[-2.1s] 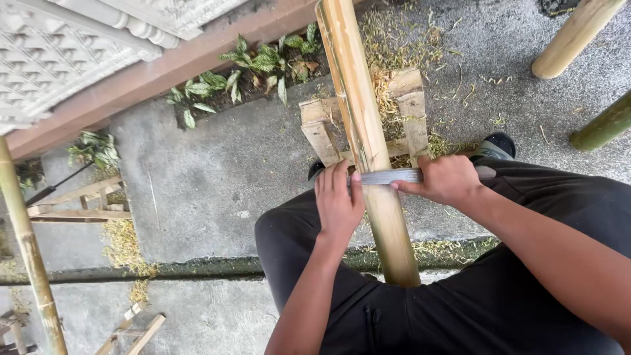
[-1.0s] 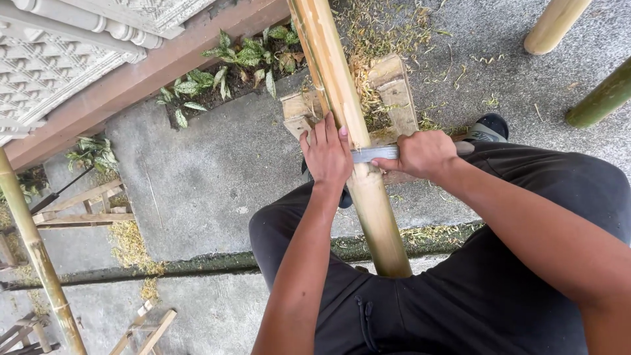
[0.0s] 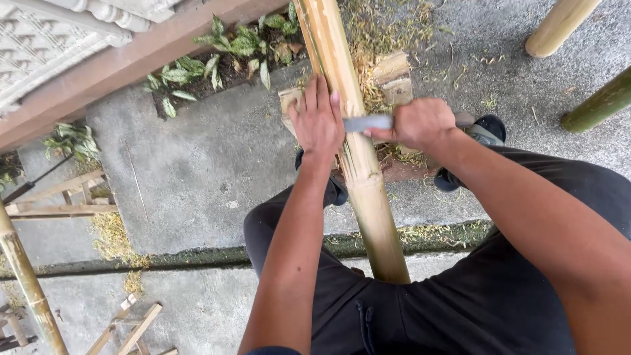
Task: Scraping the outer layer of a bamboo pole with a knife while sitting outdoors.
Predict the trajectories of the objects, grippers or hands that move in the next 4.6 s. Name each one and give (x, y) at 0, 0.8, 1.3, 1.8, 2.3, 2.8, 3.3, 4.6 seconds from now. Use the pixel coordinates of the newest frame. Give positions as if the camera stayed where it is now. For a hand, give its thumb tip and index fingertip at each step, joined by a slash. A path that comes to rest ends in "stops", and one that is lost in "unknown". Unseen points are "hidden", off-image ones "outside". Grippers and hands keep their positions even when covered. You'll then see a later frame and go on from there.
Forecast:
steel knife with wooden handle: (383, 122) (376, 60) (415, 54) (459, 48) (421, 165) (414, 169) (414, 163) (401, 131)
left hand: (332, 92)/(319, 74) (323, 29)/(311, 19) unknown
right hand: (363, 136)/(409, 133) (356, 74)/(403, 76) unknown

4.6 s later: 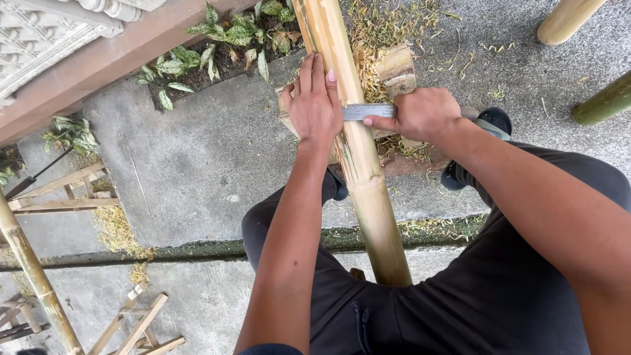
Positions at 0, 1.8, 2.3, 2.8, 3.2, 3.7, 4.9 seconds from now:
steel knife with wooden handle: (385, 111) hidden hidden (417, 148) (409, 138) (403, 123) (393, 46)

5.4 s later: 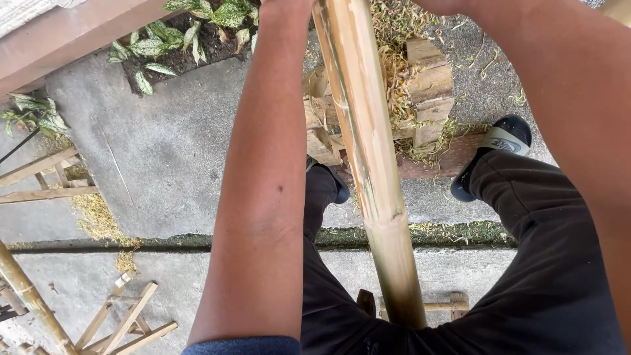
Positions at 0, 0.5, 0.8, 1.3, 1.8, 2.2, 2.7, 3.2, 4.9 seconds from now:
steel knife with wooden handle: (411, 83) (435, 120) (451, 143) (421, 190) (416, 190) (408, 175) (391, 141) (391, 108) hidden

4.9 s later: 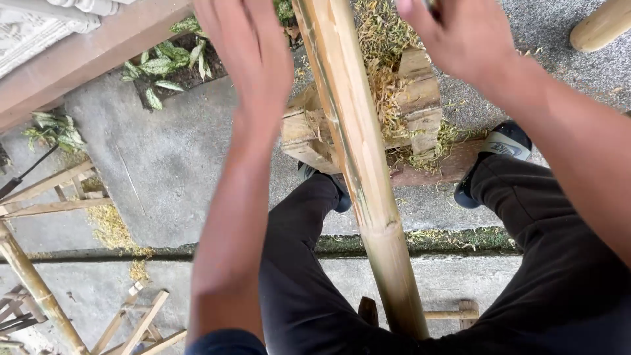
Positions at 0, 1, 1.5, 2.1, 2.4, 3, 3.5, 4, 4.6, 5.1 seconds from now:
steel knife with wooden handle: hidden (396, 150) (392, 144) (400, 161) (390, 137) (387, 123) (387, 122) (385, 116) (378, 62) (399, 80)
right hand: (403, 20)/(434, 42) (374, 164)/(414, 151) (371, 154)/(411, 144) (376, 170)/(417, 154) (368, 154)/(412, 142) (365, 144)/(410, 135) (365, 138)/(410, 135) (362, 130)/(409, 128) (356, 78)/(404, 83) (378, 101)/(422, 83)

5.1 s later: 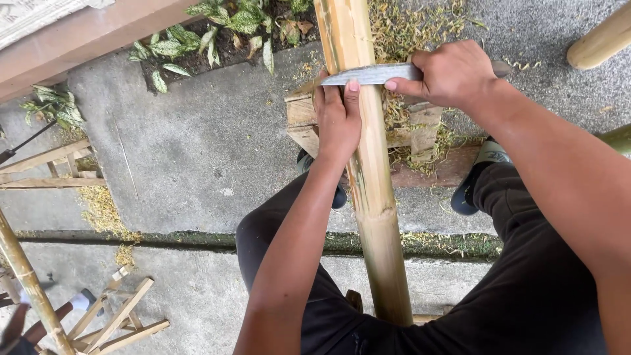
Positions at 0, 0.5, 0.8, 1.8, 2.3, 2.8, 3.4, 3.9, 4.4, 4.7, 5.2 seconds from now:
steel knife with wooden handle: (409, 72) (411, 64) (408, 37) (417, 34) (423, 45) (422, 19) outside outside (432, 63) (434, 37) (426, 11)
left hand: (354, 82)/(328, 68) (353, 76)/(329, 68) (348, 36)/(316, 41) (357, 34)/(319, 37) (363, 49)/(315, 48) (360, 19)/(319, 32) outside/(341, 19) outside (360, 52)/(317, 24) (386, 39)/outside (374, 10)/outside
right hand: (389, 88)/(428, 78) (388, 82)/(430, 72) (387, 51)/(424, 49) (397, 49)/(434, 47) (403, 63)/(441, 58) (399, 34)/(439, 32) (397, 13)/(437, 17) outside (418, 71)/(462, 71) (417, 47)/(460, 50) (406, 25)/(454, 26)

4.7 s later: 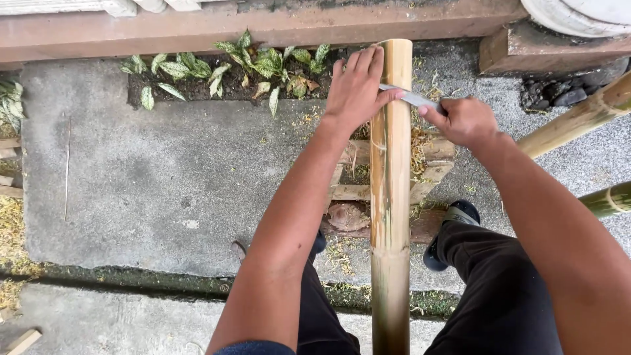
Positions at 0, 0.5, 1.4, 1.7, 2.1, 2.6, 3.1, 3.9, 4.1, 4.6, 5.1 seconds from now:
steel knife with wooden handle: (434, 107) (431, 88) (454, 201) (444, 230) (454, 233) (444, 227) (439, 240) (440, 243) (439, 239) (441, 241) (441, 227)
partly scraped pale bamboo pole: (390, 197) (390, 197) (394, 210) (396, 223) (398, 226) (399, 218) (399, 237) stops
left hand: (401, 98)/(377, 48) (398, 75)/(373, 31) (417, 211)/(384, 172) (417, 214)/(383, 175) (416, 218)/(383, 180) (422, 218)/(383, 177) (352, 226)/(345, 214) (396, 209)/(385, 191) (398, 206)/(388, 199) (399, 205)/(390, 189) (398, 194)/(391, 186)
right hand: (420, 111)/(443, 123) (414, 93)/(441, 105) (445, 222)/(443, 220) (439, 240)/(435, 239) (443, 239)/(435, 236) (433, 231)/(430, 238) (429, 251)/(455, 243) (417, 256)/(458, 245) (416, 250)/(456, 242) (418, 251)/(459, 243) (418, 241)/(460, 236)

